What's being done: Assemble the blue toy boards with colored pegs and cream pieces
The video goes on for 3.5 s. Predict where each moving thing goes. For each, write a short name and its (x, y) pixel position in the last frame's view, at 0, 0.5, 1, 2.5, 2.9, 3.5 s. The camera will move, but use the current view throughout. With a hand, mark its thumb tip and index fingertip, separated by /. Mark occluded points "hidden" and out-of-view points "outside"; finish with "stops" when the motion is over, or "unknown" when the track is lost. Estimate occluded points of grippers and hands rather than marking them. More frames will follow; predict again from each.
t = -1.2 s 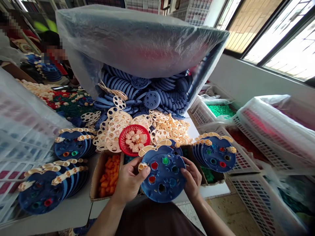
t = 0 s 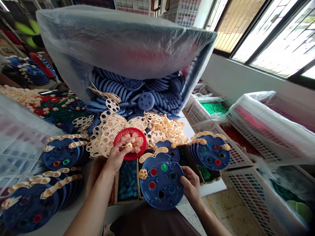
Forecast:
blue toy board with cream trim: (161, 181) (158, 185) (155, 186) (163, 154) (170, 154) (168, 154)
small cream piece: (143, 174) (140, 176) (136, 179) (146, 144) (156, 144) (156, 145)
small cream piece: (129, 147) (166, 163) (167, 166) (173, 140) (180, 144) (177, 144)
left hand: (131, 147)/(131, 142) (167, 170)/(169, 159) (169, 173)/(168, 167) (156, 144)/(153, 141) (167, 145)/(163, 141) (162, 144)/(159, 140)
right hand: (179, 177)/(177, 171) (177, 178)/(174, 172) (176, 182)/(172, 175) (198, 172)/(193, 169) (187, 188)/(182, 187) (182, 186)/(177, 186)

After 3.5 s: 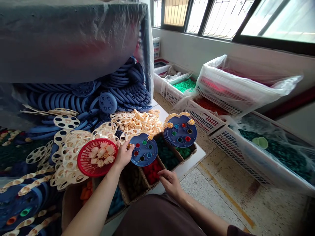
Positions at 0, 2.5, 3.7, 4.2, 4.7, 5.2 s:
blue toy board with cream trim: (143, 150) (82, 180) stops
small cream piece: (150, 137) hidden hidden hidden hidden (142, 142)
blue toy board: (107, 103) (121, 126) (134, 162) (129, 173) (124, 185) (118, 201)
cream six-hole bear disc: hidden hidden hidden (67, 161) (70, 193) (94, 205)
left hand: (134, 144)/(132, 139) (126, 148)/(128, 144) (66, 155)/(71, 152) (61, 157)/(60, 163) (54, 199)/(65, 198) (98, 204)/(91, 177)

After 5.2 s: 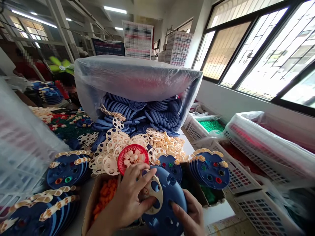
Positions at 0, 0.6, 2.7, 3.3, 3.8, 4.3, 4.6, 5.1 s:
blue toy board: (165, 200) (168, 192) (168, 192) (160, 203) (164, 200) (158, 193) (159, 202) (153, 202)
cream six-hole bear disc: (150, 192) (153, 209) (168, 202) (159, 215) (163, 209) (156, 196) (159, 211) (153, 212)
left hand: (149, 194)/(155, 169) (147, 182)/(145, 185) (150, 205)/(153, 181) (151, 213)/(153, 189) (151, 206)/(152, 184) (145, 186)/(147, 177) (153, 216)/(159, 190) (149, 210)/(151, 184)
right hand: (174, 204)/(173, 193) (183, 197)/(179, 188) unknown

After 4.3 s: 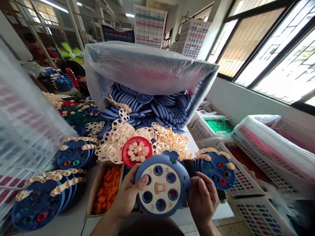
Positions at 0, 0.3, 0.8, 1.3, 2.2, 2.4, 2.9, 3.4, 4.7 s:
blue toy board: (162, 186) (162, 195) (156, 194) (161, 196) (179, 173) (181, 169) (193, 188) (192, 181) (181, 191)
cream six-hole bear disc: (159, 188) (162, 203) (155, 203) (160, 202) (180, 177) (184, 173) hidden hidden hidden
left hand: (149, 177)/(151, 169) (156, 207)/(163, 183) (152, 201)/(156, 176) (151, 190)/(154, 174) (178, 191)/(168, 173) (179, 183)/(169, 173) (174, 174)/(173, 170) (182, 180)/(172, 159) (115, 168)/(115, 170)
right hand: (202, 179)/(198, 174) (186, 188)/(186, 174) (171, 193)/(168, 183) (179, 188)/(177, 182) (198, 166)/(192, 165) (201, 167)/(195, 165) (212, 176)/(209, 167) (202, 179)/(196, 175) (193, 184)/(188, 186)

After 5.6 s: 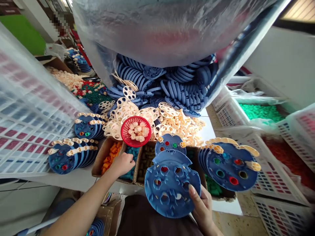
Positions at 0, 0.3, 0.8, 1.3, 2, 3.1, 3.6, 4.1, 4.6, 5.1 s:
blue toy board: (172, 186) (167, 186) (169, 185) (170, 183) (170, 185) (190, 190) (195, 194) (199, 205) (198, 225) outside
orange peg: hidden (121, 163) (140, 167) (162, 171) (164, 172) (185, 174) (190, 178) (193, 188) (192, 205) (228, 220)
light blue peg: hidden (136, 159) (175, 172) (172, 169) (175, 172) (199, 184) (205, 188) (210, 199) (209, 220) outside
left hand: (133, 160)/(130, 162) (135, 159)/(134, 154) (183, 176)/(174, 168) (166, 171)/(172, 169) (162, 171)/(161, 161) (156, 158)/(156, 161) unknown
right hand: (190, 185)/(183, 188) (186, 185)/(180, 191) (184, 186)/(180, 190) (184, 184)/(181, 191) (188, 187)/(183, 193) (211, 201)/(210, 189) (217, 202)/(218, 195) (223, 210)/(222, 203) (223, 235)/(223, 228) outside

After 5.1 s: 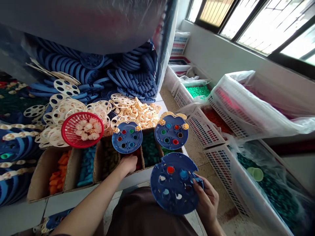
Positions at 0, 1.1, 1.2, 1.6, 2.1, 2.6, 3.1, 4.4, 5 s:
blue toy board: (176, 184) (206, 181) (203, 179) (194, 179) (194, 180) (197, 179) (200, 175) (214, 179) (181, 172)
orange peg: (170, 170) (198, 170) (196, 168) (187, 169) (187, 169) (190, 169) (195, 167) (208, 168) (175, 164)
light blue peg: (184, 174) (212, 173) (209, 171) (199, 170) (199, 170) (202, 171) (207, 170) (221, 173) (187, 165)
olive peg: hidden hidden hidden hidden hidden (193, 208) hidden (222, 196) hidden
red peg: hidden (154, 156) (160, 170) (184, 189) (196, 202) (205, 194) hidden (209, 190) hidden
teal peg: hidden (161, 155) (171, 166) (192, 182) (183, 181) (186, 180) (191, 177) (203, 176) (171, 176)
green peg: hidden hidden hidden hidden hidden hidden hidden (176, 154) (200, 175)
left hand: (138, 165)/(136, 162) (159, 156)/(158, 158) (169, 165)/(169, 167) (188, 181)/(189, 186) (195, 197)/(197, 193) (191, 193)/(203, 197) (217, 202)/(224, 202) (181, 158)/(178, 160) (201, 186)/(209, 177)
right hand: (193, 179)/(192, 176) (223, 176)/(217, 173) (220, 175)/(214, 172) (209, 173)/(205, 169) (210, 174)/(205, 172) (212, 174)/(208, 172) (216, 174)/(213, 172) (232, 179)/(226, 177) (198, 168)/(195, 167)

